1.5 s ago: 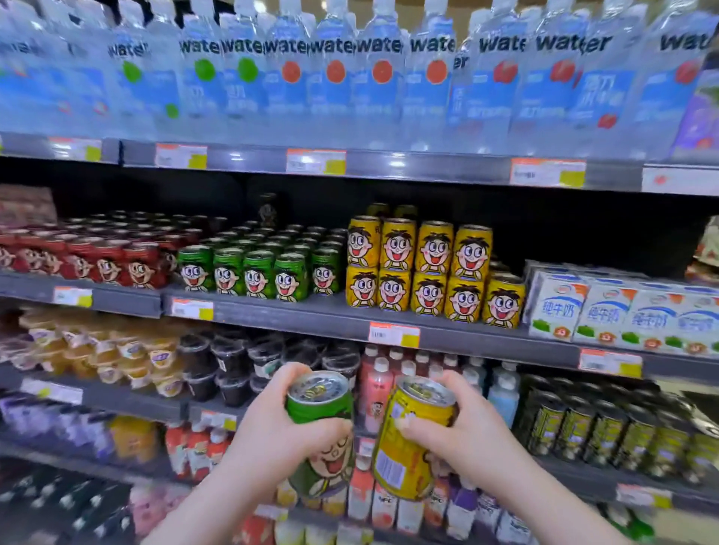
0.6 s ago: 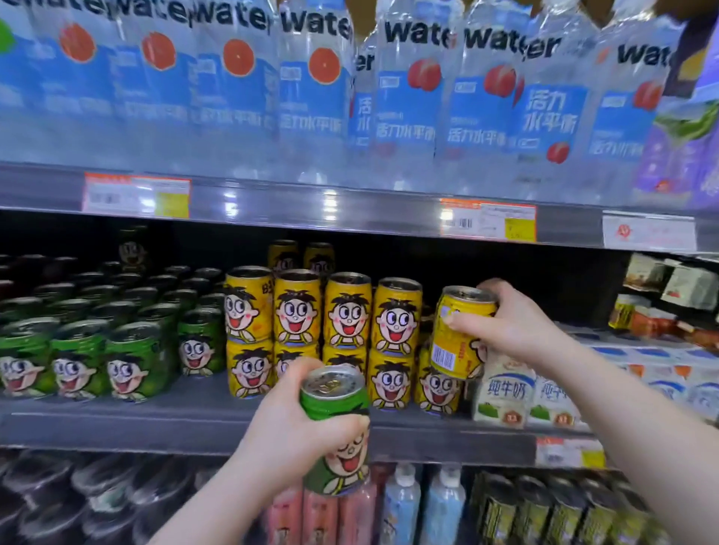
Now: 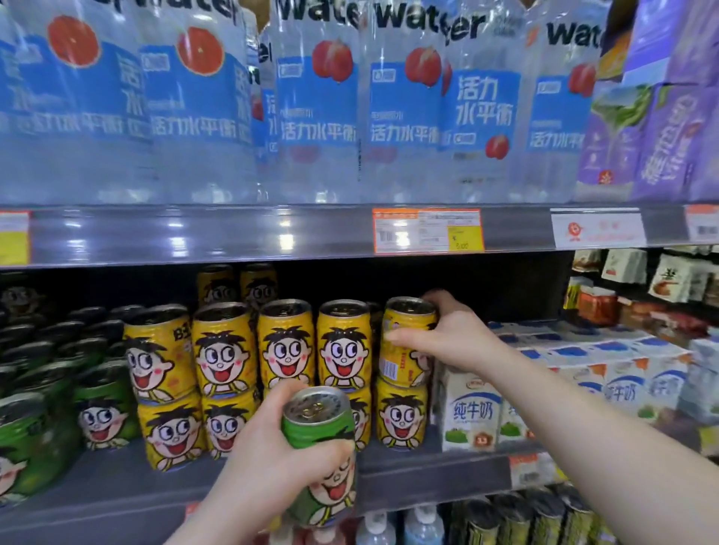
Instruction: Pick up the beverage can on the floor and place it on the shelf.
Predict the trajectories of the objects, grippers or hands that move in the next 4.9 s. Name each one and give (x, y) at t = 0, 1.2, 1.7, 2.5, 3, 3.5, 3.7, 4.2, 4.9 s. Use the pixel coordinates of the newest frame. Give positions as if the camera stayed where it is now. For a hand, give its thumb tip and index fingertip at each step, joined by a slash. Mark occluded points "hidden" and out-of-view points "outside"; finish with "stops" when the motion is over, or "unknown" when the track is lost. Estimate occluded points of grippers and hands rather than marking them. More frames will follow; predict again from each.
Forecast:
green cartoon-face can: (320, 456) (267, 459) (62, 534) outside outside outside outside outside outside
left hand: (347, 452)/(322, 389) (320, 444)/(297, 392) (167, 470)/(107, 437) (41, 429)/(30, 370) (87, 447)/(115, 378) (61, 458)/(95, 362) (20, 452)/(49, 366) (7, 444)/(46, 382) outside
right hand: (384, 334)/(413, 300) (383, 313)/(401, 255) (168, 423)/(158, 376) (87, 452)/(89, 415) (102, 458)/(127, 420) (48, 469)/(125, 382) (28, 466)/(108, 372) (33, 461)/(106, 378) outside/(17, 369)

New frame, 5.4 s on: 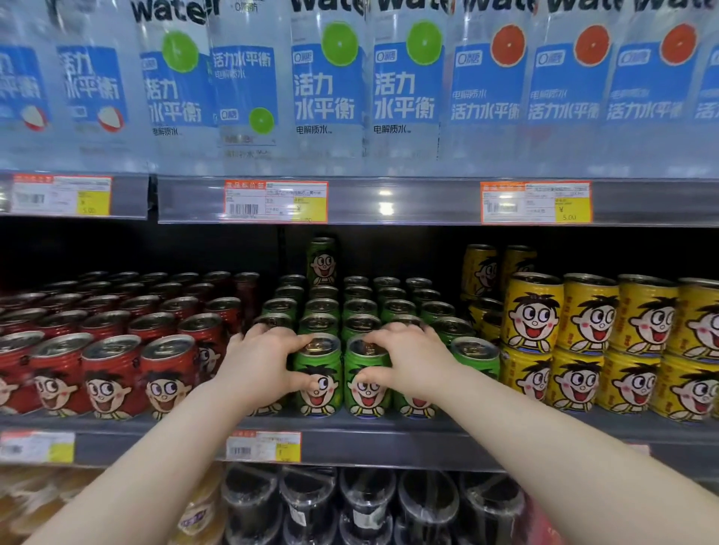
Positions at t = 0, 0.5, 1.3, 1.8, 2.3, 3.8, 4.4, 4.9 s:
green cartoon-face can: (476, 369) (476, 369) (476, 369) (472, 380) (467, 381) (462, 389) stops
left hand: (322, 374)/(317, 324) (311, 375)/(308, 323) (372, 370)/(375, 332) (369, 369)/(370, 320) (346, 371)/(341, 311) (364, 345)/(328, 292) (543, 360)/(491, 324) (534, 375)/(473, 324)
right hand: (352, 373)/(359, 333) (353, 374)/(360, 330) (414, 387)/(412, 332) (458, 386)/(453, 328) (439, 384)/(444, 320) (410, 335)/(417, 302) (526, 319)/(516, 268) (529, 322)/(512, 275)

